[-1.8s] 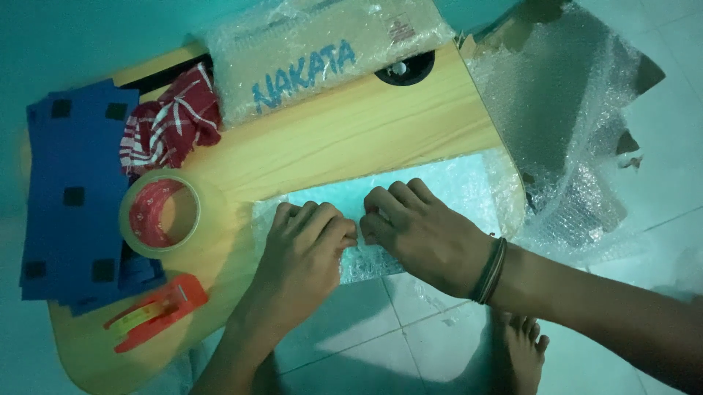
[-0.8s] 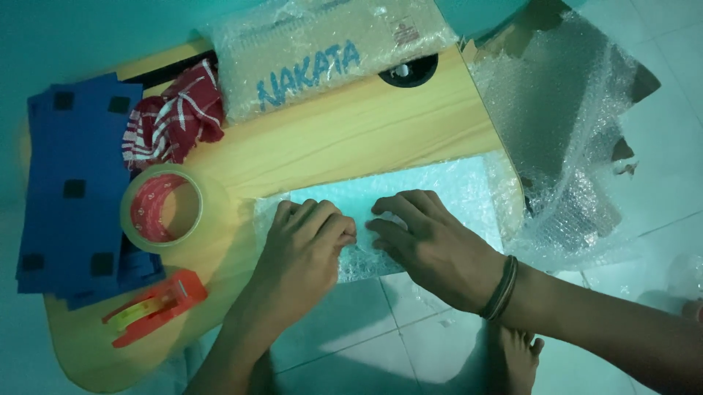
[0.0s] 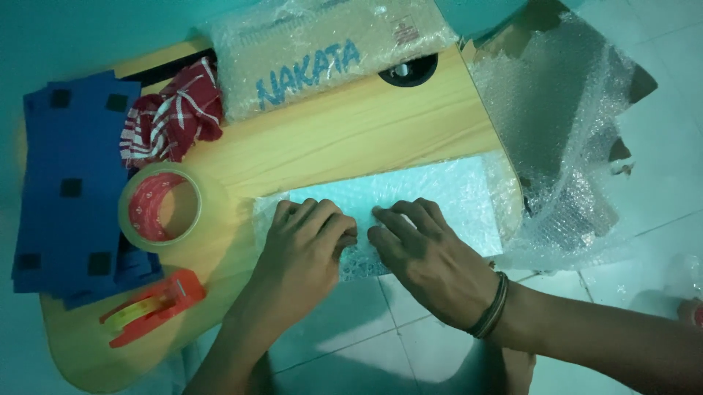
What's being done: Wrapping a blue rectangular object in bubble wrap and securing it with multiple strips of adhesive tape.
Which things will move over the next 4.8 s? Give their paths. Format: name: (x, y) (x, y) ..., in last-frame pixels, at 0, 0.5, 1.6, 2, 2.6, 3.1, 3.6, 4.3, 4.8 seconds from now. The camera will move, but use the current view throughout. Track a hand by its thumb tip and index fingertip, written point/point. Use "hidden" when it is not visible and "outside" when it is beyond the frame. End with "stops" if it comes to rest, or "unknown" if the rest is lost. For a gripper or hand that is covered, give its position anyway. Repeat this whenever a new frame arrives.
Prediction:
left hand: (336, 246)/(350, 238) (336, 242)/(349, 240) (339, 233)/(344, 232) (337, 236)/(344, 234) (340, 230)/(347, 244) (346, 233)/(352, 240) (348, 241)/(352, 237) (326, 263)/(322, 249) (322, 260)/(314, 241)
right hand: (388, 260)/(376, 234) (391, 276)/(380, 250) (419, 307)/(413, 301) (418, 300)/(418, 273) (426, 297)/(422, 293) (429, 283)/(425, 279) (444, 275)/(441, 273) (468, 274)/(444, 268) (432, 315)/(431, 305)

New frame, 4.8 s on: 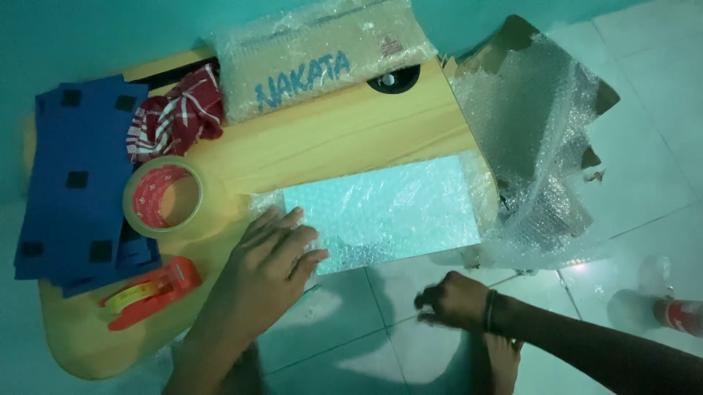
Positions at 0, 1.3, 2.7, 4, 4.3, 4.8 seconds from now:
light blue rectangular object in bubble wrap: (376, 214) (377, 214) (355, 219) stops
red tape dispenser: (152, 293) (152, 293) (247, 295) (264, 252) stops
left hand: (317, 255)/(310, 236) (328, 284)/(330, 243) (247, 313)/(246, 269) (241, 274)/(242, 224) (239, 263)/(249, 218) (249, 269)/(249, 221)
right hand: (423, 317)/(422, 307) (390, 268)/(379, 198) (291, 314)/(281, 280) (319, 245)/(341, 267) (320, 255)/(338, 267) (321, 250)/(344, 258)

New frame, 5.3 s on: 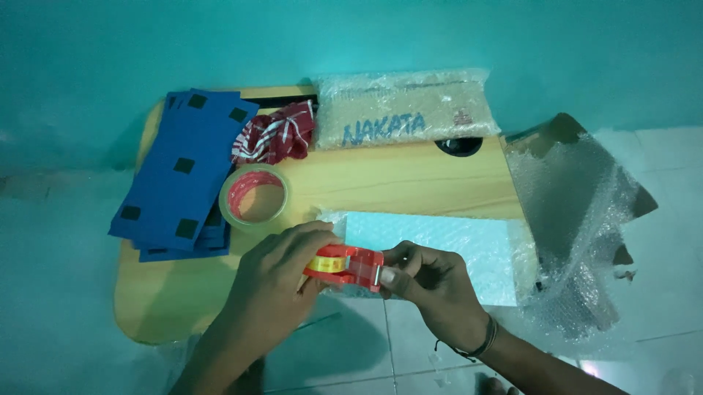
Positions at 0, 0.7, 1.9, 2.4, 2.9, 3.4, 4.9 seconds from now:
red tape dispenser: (342, 266) (349, 270) (344, 257) (270, 249) (235, 260) stops
strip of clear tape: hidden hidden (391, 261) (394, 265) (393, 260) (369, 281) (346, 285)
left hand: (324, 281)/(332, 240) (314, 282)/(334, 239) (331, 279)/(338, 232) (263, 271)/(258, 225) (239, 280)/(216, 235) (363, 269)/(355, 265) (340, 310)/(351, 306)
right hand: (388, 276)/(408, 291) (396, 279)/(415, 295) (414, 274)/(444, 284) (412, 269)/(410, 276) (410, 278)/(394, 262) (382, 299)/(372, 290) (354, 269)/(339, 244)

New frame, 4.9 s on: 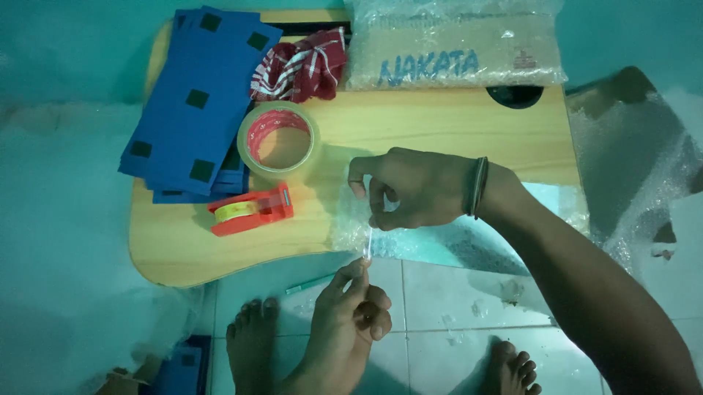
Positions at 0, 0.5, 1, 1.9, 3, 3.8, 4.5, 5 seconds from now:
left hand: (360, 269)/(371, 266) (357, 271)/(373, 263) (368, 258)/(374, 265) (360, 261)/(363, 271) (354, 294)/(351, 284) (356, 315)/(359, 313) (365, 277)/(375, 245) (323, 265)/(343, 232)
right hand: (382, 227)/(367, 199) (374, 225)/(366, 194) (379, 228)/(376, 193) (370, 217)/(374, 197) (375, 255)/(367, 249) (416, 284)/(431, 267) (400, 283)/(392, 234) (390, 279)/(375, 251)

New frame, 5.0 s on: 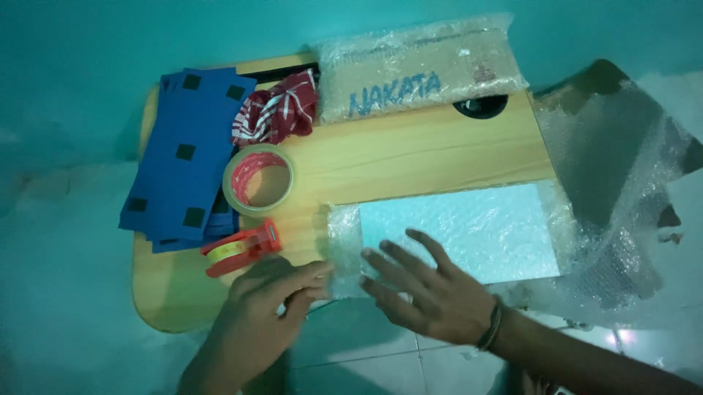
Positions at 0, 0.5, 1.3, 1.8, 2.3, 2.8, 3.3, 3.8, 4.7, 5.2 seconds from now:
red tape dispenser: (241, 248) (241, 248) (241, 248) (282, 255) (289, 256) (289, 259) (298, 257) (315, 262) (318, 261) (260, 245)
strip of clear tape: hidden hidden hidden hidden hidden hidden hidden hidden (374, 247) (433, 264)
left hand: (314, 296)/(329, 262) (228, 301)/(227, 277) (246, 271)/(209, 211) (268, 274)/(273, 235) (262, 268)/(281, 239) (268, 279)/(269, 231) (283, 280)/(273, 229) (298, 281)/(294, 235) (299, 281)/(302, 235) (254, 275)/(235, 221)
right hand: (384, 300)/(364, 275) (368, 305)/(363, 289) (324, 312)/(320, 303) (326, 271)/(323, 249) (323, 273)/(330, 273) (368, 267)/(370, 275) (356, 267)/(372, 281) (370, 267)/(383, 280) (394, 249)/(420, 266) (443, 278)/(428, 265)

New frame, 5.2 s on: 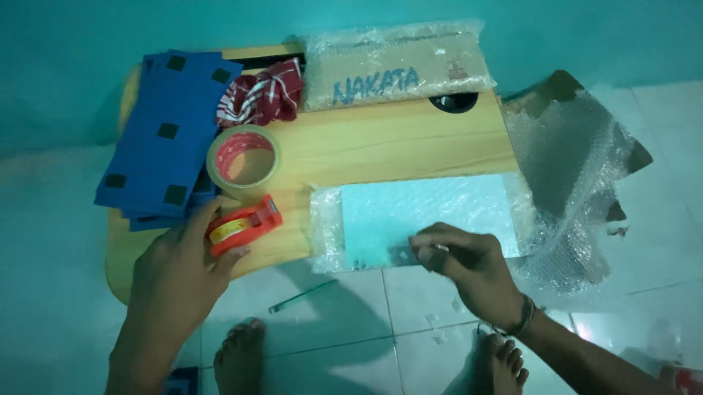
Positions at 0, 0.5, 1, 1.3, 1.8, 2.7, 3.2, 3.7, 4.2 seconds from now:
strip of clear tape: (412, 244) (398, 272) (401, 276) (380, 244) (406, 259) (409, 257) hidden hidden hidden
left hand: (237, 256)/(218, 202) (385, 293)/(381, 256) (400, 274)/(396, 276) (376, 253)/(377, 256) (399, 330)/(405, 268) (384, 314)/(409, 259) (417, 293)/(428, 270) (413, 267)/(420, 256) (407, 290)/(413, 261)
right hand: (422, 257)/(408, 245) (410, 315)/(397, 277) (407, 320)/(392, 283) (439, 276)/(437, 249) (418, 275)/(413, 232) (418, 277)/(409, 237) (423, 272)/(410, 235) (417, 273)/(412, 236) (417, 271)/(422, 234)

